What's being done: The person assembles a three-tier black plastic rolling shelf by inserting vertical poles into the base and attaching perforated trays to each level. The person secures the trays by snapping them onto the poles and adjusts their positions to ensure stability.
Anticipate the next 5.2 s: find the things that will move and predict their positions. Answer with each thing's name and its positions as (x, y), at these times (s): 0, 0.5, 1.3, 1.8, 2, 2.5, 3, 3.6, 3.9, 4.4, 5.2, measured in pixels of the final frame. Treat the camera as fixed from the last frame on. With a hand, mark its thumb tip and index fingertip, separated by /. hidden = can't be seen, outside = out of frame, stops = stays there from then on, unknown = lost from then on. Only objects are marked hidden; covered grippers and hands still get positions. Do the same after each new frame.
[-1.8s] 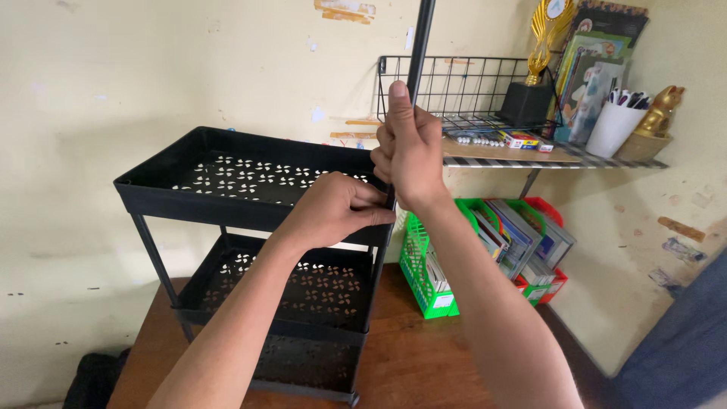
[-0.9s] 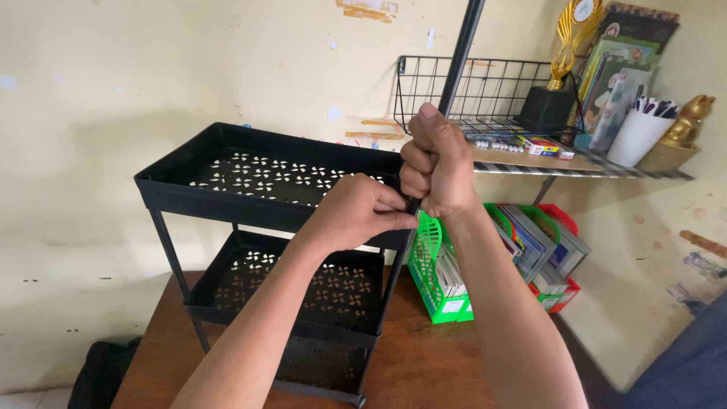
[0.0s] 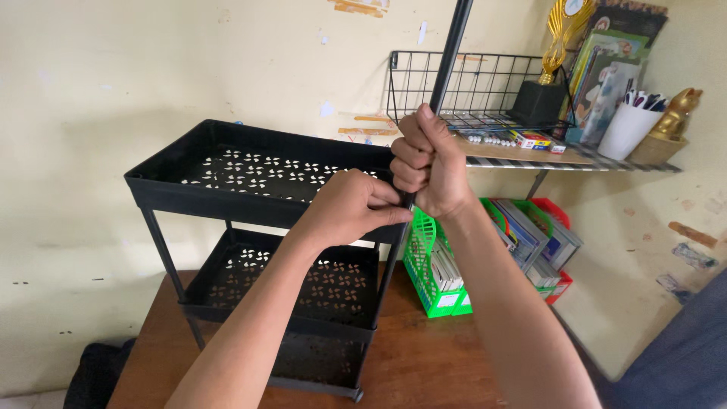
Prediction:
black plastic pole: (438, 94) (433, 108) (435, 110) (431, 108) (430, 104) (432, 114) (434, 116) (430, 103) (425, 99) (424, 101) (423, 109)
left hand: (406, 224)/(389, 223) (404, 224)/(390, 220) (401, 229)/(395, 222) (383, 222)/(359, 231) (359, 213)/(335, 213) (359, 210)/(329, 213) (359, 213)/(324, 217) (362, 205)/(324, 214) (360, 205)/(328, 211) (361, 199)/(326, 207) (358, 201)/(328, 204)
right hand: (430, 102)/(435, 149) (420, 60)/(443, 114) (418, 67)/(444, 113) (419, 55)/(436, 105) (456, 3)/(439, 41) outside/(476, 27) outside/(469, 42) (457, 40)/(425, 91) (440, 85)/(423, 136) (427, 87)/(414, 139) (401, 119)/(392, 155)

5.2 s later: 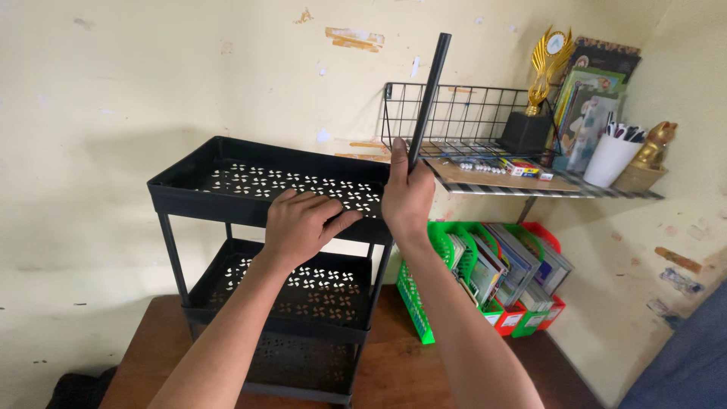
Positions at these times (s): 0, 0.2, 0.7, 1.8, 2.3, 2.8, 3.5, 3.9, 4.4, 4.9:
black plastic pole: (418, 134) (417, 130) (415, 132) (424, 123) (422, 121) (413, 175) stops
left hand: (359, 216)/(331, 219) (358, 216)/(331, 221) (355, 212)/(334, 218) (353, 217)/(328, 225) (332, 212)/(335, 192) outside/(222, 407) outside outside outside outside
right hand: (399, 142)/(391, 174) (395, 143)/(394, 177) (447, 75)/(414, 108) outside/(453, 47) (443, 67)/(413, 105) (309, 349)/(308, 325) outside outside outside outside

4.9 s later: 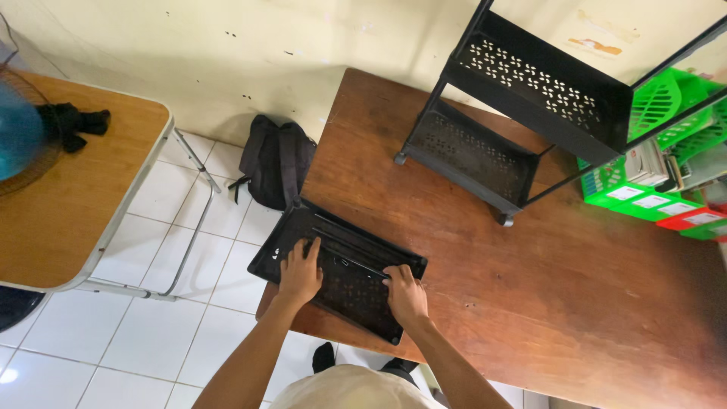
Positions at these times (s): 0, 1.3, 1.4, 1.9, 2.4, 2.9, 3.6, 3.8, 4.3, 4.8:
black plastic pole: (350, 258) (613, 244) (619, 243) (633, 220) (645, 173) (611, 172) (599, 165) (631, 156) (627, 125) (545, 158)
left hand: (319, 272)/(317, 239) (498, 220)/(494, 208) (502, 216)/(496, 203) (490, 224)/(486, 214) (514, 207)/(510, 192) (511, 156)/(504, 136) (469, 170)/(469, 158) (498, 175)/(498, 164) (544, 134)/(540, 101) (482, 122)/(471, 119)
right hand: (386, 280)/(386, 272) (606, 269)/(595, 257) (611, 263)/(598, 251) (629, 225)/(615, 215) (550, 202)/(549, 191) (564, 210)/(565, 203) (598, 180)/(589, 170) (583, 164)/(573, 153) (570, 171)/(575, 152) (588, 174)/(585, 167)

